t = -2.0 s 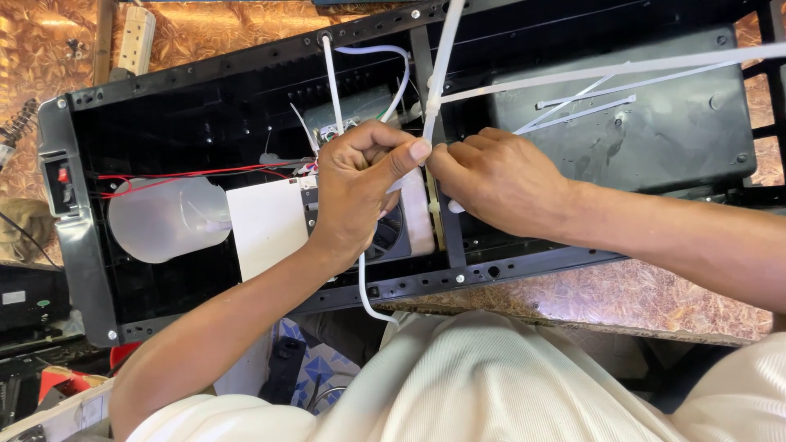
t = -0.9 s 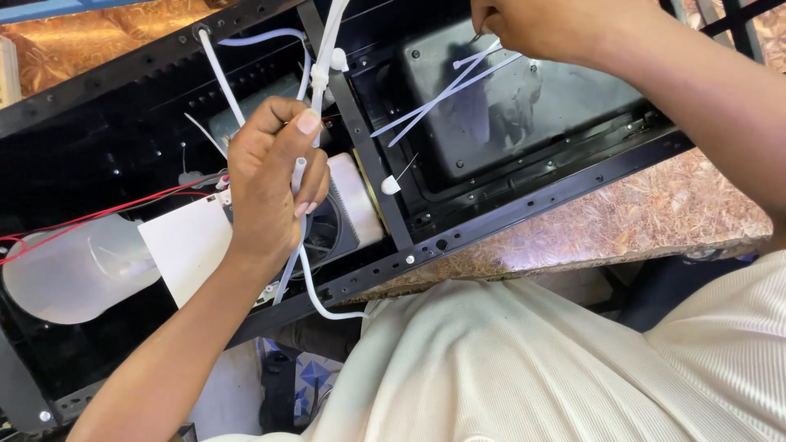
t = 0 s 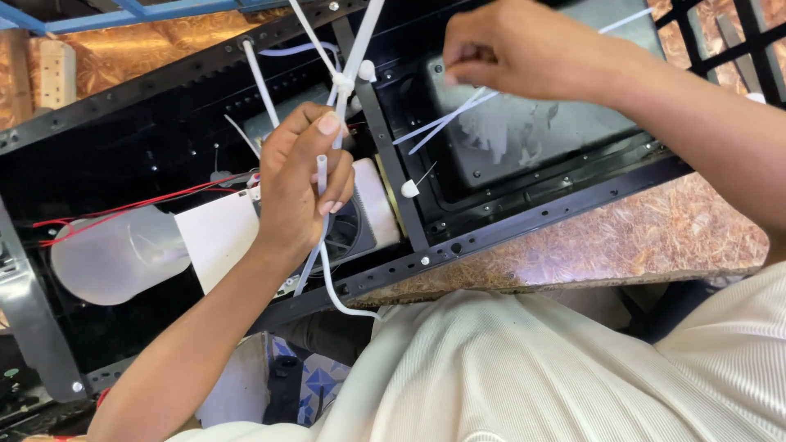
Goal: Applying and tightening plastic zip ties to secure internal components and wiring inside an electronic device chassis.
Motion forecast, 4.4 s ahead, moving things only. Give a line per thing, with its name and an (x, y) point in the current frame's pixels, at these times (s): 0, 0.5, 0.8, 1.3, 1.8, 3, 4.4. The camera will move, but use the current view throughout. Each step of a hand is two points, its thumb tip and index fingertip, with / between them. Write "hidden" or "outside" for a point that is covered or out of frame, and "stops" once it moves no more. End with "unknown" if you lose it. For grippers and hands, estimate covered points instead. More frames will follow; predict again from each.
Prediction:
translucent tube with attached zip tie: (344, 86) (315, 86) (324, 90) (296, 81) (299, 82) (251, 168) (251, 139)
short narrow bluish tube: (321, 228) (313, 237) (318, 243) (409, 140) (426, 134) (413, 140) (413, 125)
left hand: (333, 122)/(340, 144) (313, 124)/(326, 143) (326, 127)/(335, 137) (296, 109)/(302, 129) (297, 110)/(306, 129) (309, 133)/(310, 138) (307, 125)/(302, 137)
right hand: (449, 81)/(457, 75) (323, 185)/(333, 160) (327, 188)/(335, 182) (406, 44)/(393, 46) (415, 28)/(389, 41) (372, 159)/(365, 111) (361, 121)/(363, 111)

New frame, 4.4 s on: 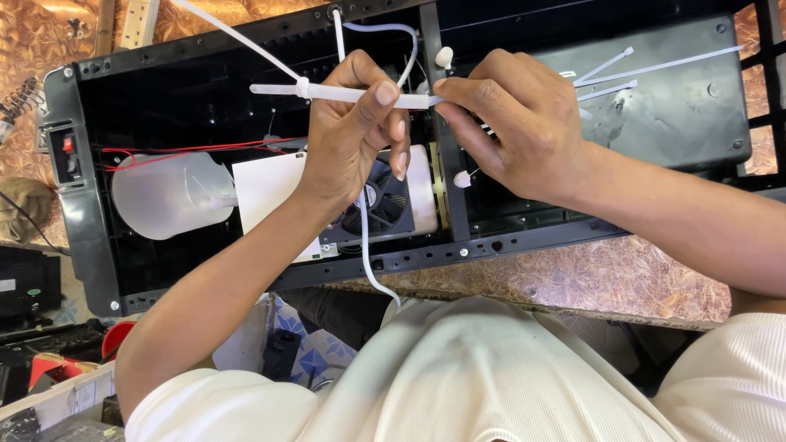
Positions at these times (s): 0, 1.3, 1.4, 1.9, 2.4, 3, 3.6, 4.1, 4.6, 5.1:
short narrow bluish tube: (491, 110) (493, 103) (495, 103) (496, 104) (495, 105) (473, 99) (478, 97) (478, 97) (476, 90) (479, 98)
right hand: (441, 97)/(445, 88) (434, 94)/(445, 88) (437, 93)/(446, 89) (432, 96)/(443, 90) (432, 95)/(442, 91) (428, 91)/(430, 83) (432, 92)/(438, 89) (433, 92)/(436, 88) (430, 84)/(434, 77) (429, 92)/(441, 86)

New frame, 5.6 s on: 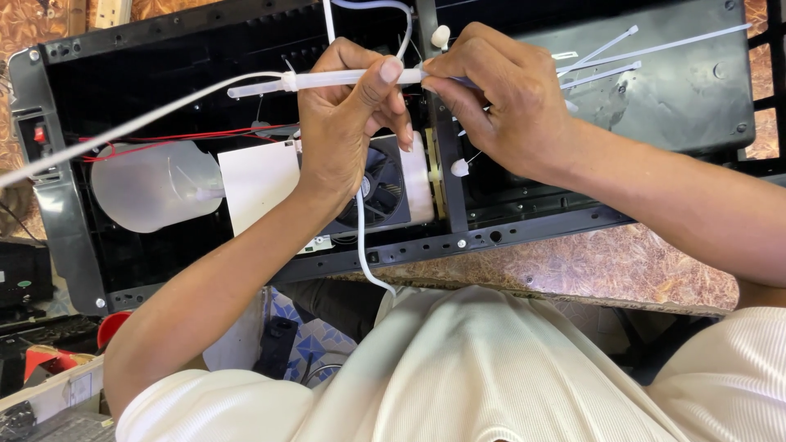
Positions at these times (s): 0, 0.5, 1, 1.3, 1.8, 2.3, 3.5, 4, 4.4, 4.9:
translucent tube with attached zip tie: (324, 79) (323, 78) (319, 73) (320, 74) (321, 76) (320, 74) (323, 75) (317, 53) (317, 41) (318, 51)
left hand: (394, 65)/(383, 78) (392, 62)/(385, 76) (384, 58)/(380, 69) (388, 58)/(379, 70) (388, 61)/(383, 70) (391, 60)/(385, 69) (395, 62)/(385, 74) (388, 49)/(382, 53) (364, 41)/(385, 38) (371, 52)/(392, 48)
right hand: (426, 75)/(435, 72) (425, 75)/(431, 67) (424, 72)/(435, 66) (424, 75)/(432, 70) (423, 76)/(433, 72) (423, 74)/(431, 74) (422, 70)/(430, 76) (425, 66)/(428, 63) stops

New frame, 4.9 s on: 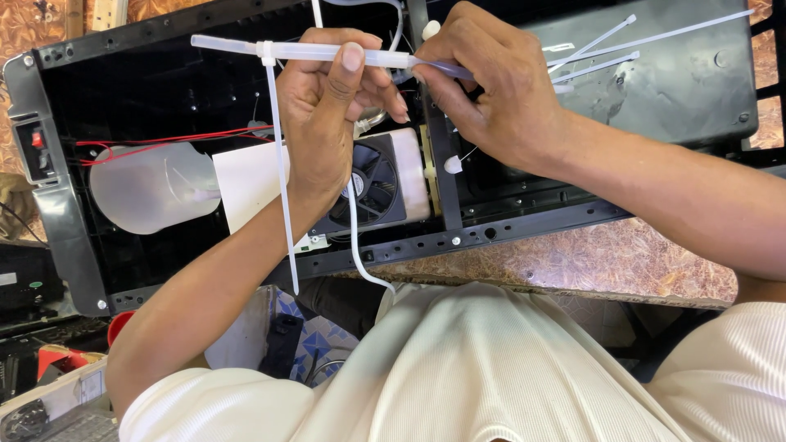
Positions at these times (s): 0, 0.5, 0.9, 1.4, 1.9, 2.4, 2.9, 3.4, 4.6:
translucent tube with attached zip tie: (301, 52) (306, 61) (304, 60) (311, 67) stops
left hand: (353, 52)/(376, 47) (372, 59)/(376, 53) (361, 54)/(365, 46) (375, 63)/(372, 60) (375, 65)/(372, 62) (376, 65)/(374, 58) (378, 67)/(376, 67) (363, 58)/(367, 55) (370, 61)/(372, 56)
right hand: (413, 61)/(424, 68) (423, 54)/(427, 62) (423, 49)/(429, 55) (429, 56)/(437, 65) (428, 60)/(436, 70) (422, 63)/(434, 81) (424, 63)/(433, 78) (431, 56)/(433, 63) (432, 49)/(431, 56)

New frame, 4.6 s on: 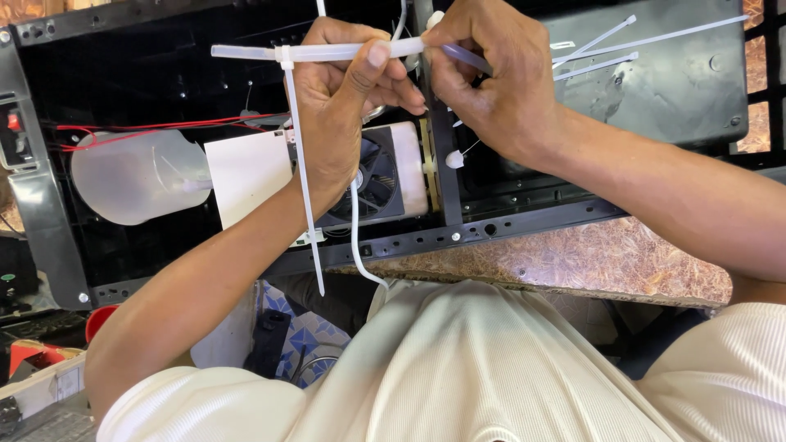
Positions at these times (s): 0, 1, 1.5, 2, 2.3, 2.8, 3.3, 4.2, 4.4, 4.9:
short narrow bluish tube: (481, 64) (480, 45) (478, 57) (477, 59) (479, 57) (474, 47) (479, 45) (471, 53) stops
left hand: (380, 48)/(381, 43) (382, 48)/(379, 40) (382, 50)/(379, 41) (383, 49)/(378, 42) (393, 64)/(392, 57) (363, 35)/(370, 32) (374, 39)/(381, 38) (380, 45)/(383, 42) stops
right hand: (440, 39)/(439, 46) (436, 36)/(440, 42) (437, 45)/(445, 61) (437, 47)/(446, 62) (434, 43)/(443, 52) (421, 40)/(433, 36) (437, 45)/(445, 51) (437, 53)/(443, 56) stops

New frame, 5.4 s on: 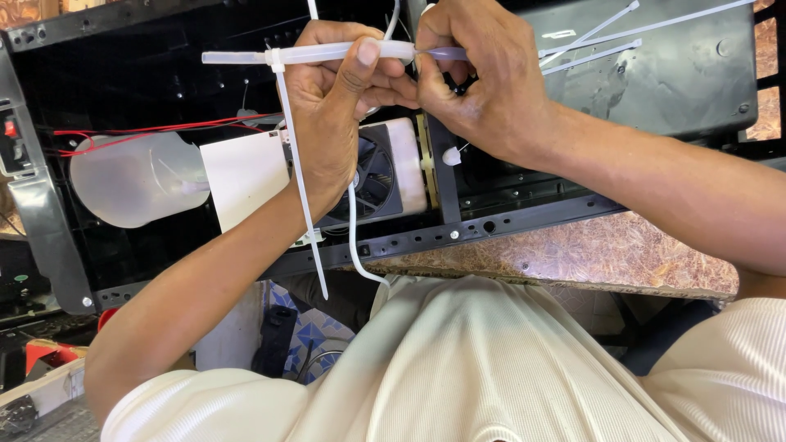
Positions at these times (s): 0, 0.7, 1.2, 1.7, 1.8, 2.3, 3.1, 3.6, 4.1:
translucent tube with attached zip tie: (308, 54) (311, 55) (304, 28) (285, 32) (281, 31) (269, 24) (271, 25) (272, 30) (272, 34)
short narrow bluish tube: (462, 54) (467, 51) (472, 44) stops
left hand: (370, 47)/(375, 40) (374, 47)/(378, 38) (390, 45)/(391, 9) (372, 42)/(388, 16) (369, 46)/(386, 10) (354, 43)/(375, 14) (378, 47)/(389, 7) (376, 49)/(391, 12) (378, 52)/(392, 14)
right hand: (426, 53)/(432, 58) (430, 46)/(434, 54) (424, 30)/(417, 24) (419, 37)/(428, 33) (420, 38)/(425, 34) (424, 36)/(427, 38) stops

